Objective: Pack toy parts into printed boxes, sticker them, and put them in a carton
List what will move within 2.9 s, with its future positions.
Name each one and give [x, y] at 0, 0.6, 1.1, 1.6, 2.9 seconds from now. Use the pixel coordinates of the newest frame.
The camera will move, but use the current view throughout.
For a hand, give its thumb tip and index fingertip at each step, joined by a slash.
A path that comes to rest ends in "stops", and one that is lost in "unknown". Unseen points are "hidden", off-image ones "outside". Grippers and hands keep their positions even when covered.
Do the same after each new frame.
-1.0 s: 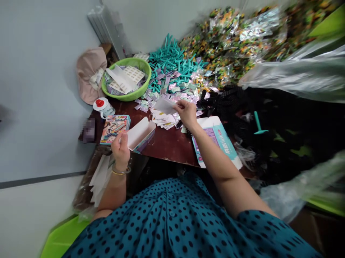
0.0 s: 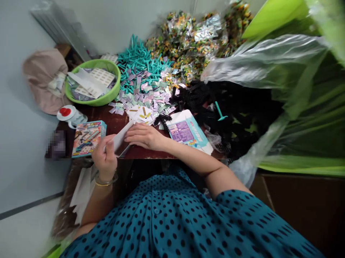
black toy gun frame: hidden [181, 96] [155, 104] [148, 106] [161, 127]
bag of colorful toy bricks: hidden hidden hidden [151, 101] [157, 132]
left hand: [111, 140]/[117, 136] [148, 143]/[145, 135] [150, 106]/[149, 104] [146, 100]/[144, 101] [154, 144]/[146, 131]
right hand: [129, 145]/[124, 144] [181, 106]/[181, 95] [167, 85]/[167, 83] [157, 92]/[155, 88] [160, 133]/[161, 124]

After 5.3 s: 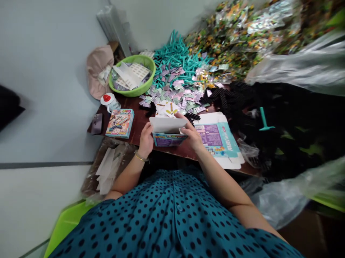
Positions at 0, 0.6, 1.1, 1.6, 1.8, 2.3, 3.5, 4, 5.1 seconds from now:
printed teal toy box: [169, 134] [164, 137] [164, 137] [167, 136] [170, 137] [171, 136] [112, 124] stops
printed teal toy box: [216, 139] [216, 139] [216, 139] [216, 139] [216, 139] [216, 139] [216, 139] [189, 141] [166, 138]
left hand: [152, 126]/[154, 125] [158, 131]/[162, 126] [154, 141]/[159, 136] [161, 143]/[160, 133] [162, 142]/[162, 132] [163, 140]/[163, 130] [170, 139]/[169, 133] [183, 138]/[181, 135] [162, 129]/[157, 128]
right hand: [179, 128]/[173, 118] [168, 132]/[161, 127] [172, 138]/[164, 133] [178, 136]/[171, 132] [181, 136]/[175, 131] [183, 135]/[176, 130] [203, 156]/[209, 143] [192, 147]/[205, 132] [172, 135]/[171, 132]

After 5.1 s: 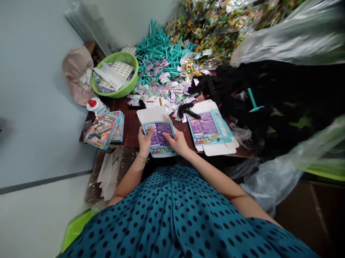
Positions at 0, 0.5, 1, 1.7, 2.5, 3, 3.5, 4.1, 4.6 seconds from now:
printed teal toy box: [158, 135] [158, 151] [158, 153] [158, 154] [144, 130] [155, 129] [138, 123] stops
left hand: [153, 127]/[148, 126] [143, 137]/[148, 138] [145, 135]/[148, 128] [140, 138]/[145, 134] [110, 137]/[115, 129] [174, 140]/[170, 126] [134, 119]/[137, 123] [125, 127]/[129, 128] [127, 124]/[133, 126]
right hand: [164, 131]/[162, 128] [165, 134]/[166, 143] [154, 135]/[147, 136] [154, 137]/[149, 137] [149, 147]/[143, 130] [175, 106]/[174, 103] [148, 123]/[142, 122] [164, 93]/[160, 94] [148, 120]/[140, 118]

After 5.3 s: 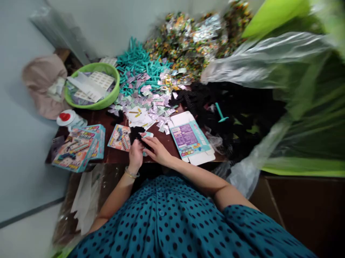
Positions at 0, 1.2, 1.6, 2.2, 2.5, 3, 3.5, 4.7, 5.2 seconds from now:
printed teal toy box: [124, 138] [124, 138] [124, 138] [124, 138] [124, 138] [129, 140] [122, 135] [130, 139] [140, 136]
black toy gun frame: [137, 134] [156, 110] [141, 95] [139, 109] [142, 117] [172, 129] [175, 139] [158, 140] hidden
bag of colorful toy bricks: hidden [204, 46] [136, 114] [137, 124] [139, 130] [165, 130] [166, 143] [144, 143] [146, 143]
teal T-shaped toy part: hidden hidden hidden [130, 121] [132, 129] [160, 125] [160, 139] hidden hidden
left hand: [137, 138]/[144, 134] [152, 125]/[153, 126] [140, 112]/[142, 112] [139, 118]/[139, 119] [140, 124]/[137, 123] [151, 151]/[146, 138] [137, 147]/[137, 137] [136, 143]/[139, 136] [138, 137]/[141, 134]
right hand: [145, 148]/[140, 139] [201, 53]/[201, 51] unknown

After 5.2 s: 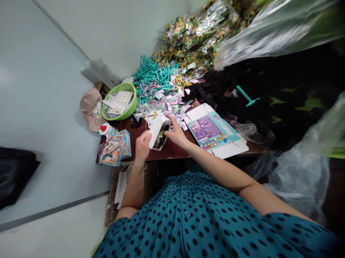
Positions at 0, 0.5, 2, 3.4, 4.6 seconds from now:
printed teal toy box: [157, 133] [144, 137] [149, 139] [109, 144] [108, 140]
bag of colorful toy bricks: [160, 137] [148, 137] hidden hidden hidden
left hand: [150, 131]/[154, 129] [137, 138]/[137, 130] [140, 141]/[136, 129] [102, 157]/[102, 155] [97, 161]/[106, 151]
right hand: [163, 130]/[163, 114] [155, 130]/[149, 125] [148, 132]/[141, 133] [173, 152]/[169, 150] [117, 144]/[121, 138]

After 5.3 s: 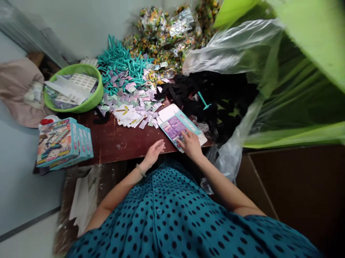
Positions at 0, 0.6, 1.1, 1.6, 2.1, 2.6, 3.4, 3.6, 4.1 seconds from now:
printed teal toy box: [180, 128] [174, 123] [153, 131] [139, 145] [137, 161] [135, 165] [135, 165] [133, 167] [120, 142]
left hand: [162, 143]/[162, 140] [166, 128]/[164, 124] [145, 138]/[141, 127] [124, 143]/[112, 129] [120, 149]/[122, 145] [126, 151]/[129, 145] [119, 152]/[125, 150] [120, 155]/[125, 155] [83, 156]/[88, 149]
right hand: [179, 138]/[182, 131] [184, 125]/[189, 117] [165, 136]/[164, 131] [140, 150]/[146, 128] [142, 143]/[142, 147] [131, 150]/[128, 150] [132, 150]/[126, 151] [137, 151]/[132, 150] [129, 157]/[124, 143]

